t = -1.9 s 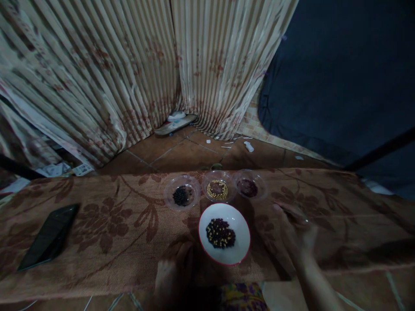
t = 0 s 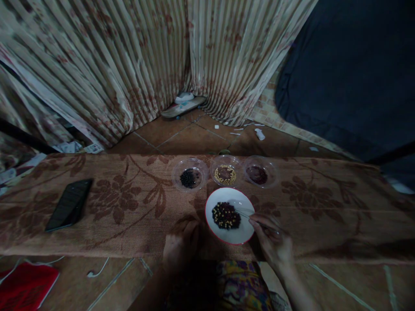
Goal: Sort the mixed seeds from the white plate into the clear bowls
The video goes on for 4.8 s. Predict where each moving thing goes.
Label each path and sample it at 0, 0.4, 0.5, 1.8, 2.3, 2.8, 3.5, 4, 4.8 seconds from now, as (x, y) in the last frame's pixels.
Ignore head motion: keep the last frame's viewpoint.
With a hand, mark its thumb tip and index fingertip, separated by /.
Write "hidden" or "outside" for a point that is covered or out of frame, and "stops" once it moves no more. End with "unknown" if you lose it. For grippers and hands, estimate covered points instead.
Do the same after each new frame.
metal tweezers: (257, 223) hidden hidden (263, 223) (263, 223) (264, 223) (267, 223) (265, 225) (270, 220)

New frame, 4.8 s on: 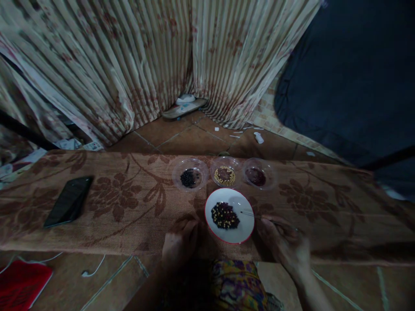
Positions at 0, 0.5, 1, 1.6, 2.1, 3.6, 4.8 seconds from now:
metal tweezers: (268, 220) (292, 194) (254, 236) (249, 239) (247, 228) (256, 229) (289, 185)
right hand: (268, 218)/(266, 219) (283, 193)/(282, 194) (250, 237)/(246, 232) (245, 236)/(240, 232) (242, 227)/(239, 224) (253, 229)/(250, 227) (288, 184)/(286, 187)

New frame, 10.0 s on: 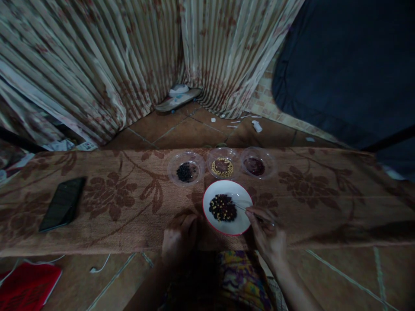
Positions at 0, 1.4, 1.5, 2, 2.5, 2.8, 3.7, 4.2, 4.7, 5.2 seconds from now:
metal tweezers: (254, 214) (253, 216) (253, 215) (266, 211) (289, 190) (261, 214) (255, 215) stops
right hand: (248, 213)/(245, 212) (248, 215)/(245, 214) (248, 215)/(245, 214) (262, 209)/(260, 209) (281, 188)/(278, 189) (257, 214)/(254, 213) (250, 216)/(247, 215) (250, 215)/(247, 214) stops

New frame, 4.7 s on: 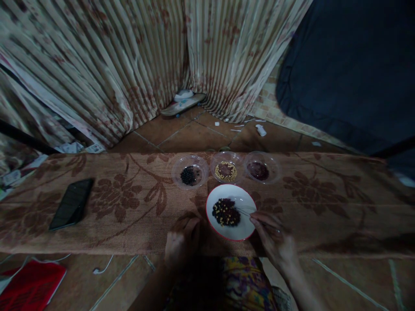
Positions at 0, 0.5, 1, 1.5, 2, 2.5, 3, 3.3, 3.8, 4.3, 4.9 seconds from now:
metal tweezers: (257, 219) (258, 218) (277, 213) (290, 203) (258, 212) (255, 213) (266, 207) (258, 212) (256, 216) (259, 215) (296, 200)
right hand: (252, 221)/(249, 220) (253, 218)/(250, 218) (272, 209)/(270, 210) (278, 200)/(277, 200) (252, 212)/(249, 212) (250, 213)/(247, 213) (261, 208)/(257, 208) (252, 213)/(249, 212) (250, 215)/(246, 215) (254, 215)/(252, 214) (282, 199)/(282, 199)

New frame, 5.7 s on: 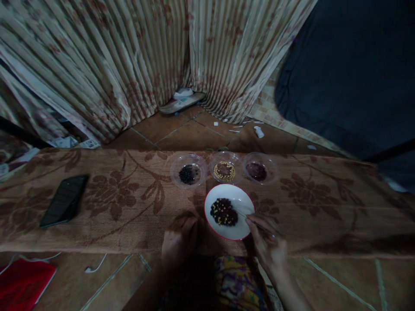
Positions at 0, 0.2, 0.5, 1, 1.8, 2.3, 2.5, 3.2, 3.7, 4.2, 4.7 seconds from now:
metal tweezers: (255, 223) (256, 224) (256, 224) (278, 212) (255, 221) (251, 219) (251, 219) (254, 218) (252, 218) (252, 218) (298, 188)
right hand: (249, 222)/(246, 219) (249, 222)/(247, 220) (250, 222)/(248, 220) (273, 206)/(271, 207) (249, 220)/(246, 218) (245, 218)/(243, 217) (246, 219)/(244, 217) (248, 217)/(247, 216) (246, 216)/(243, 216) (246, 217)/(244, 216) (290, 185)/(286, 186)

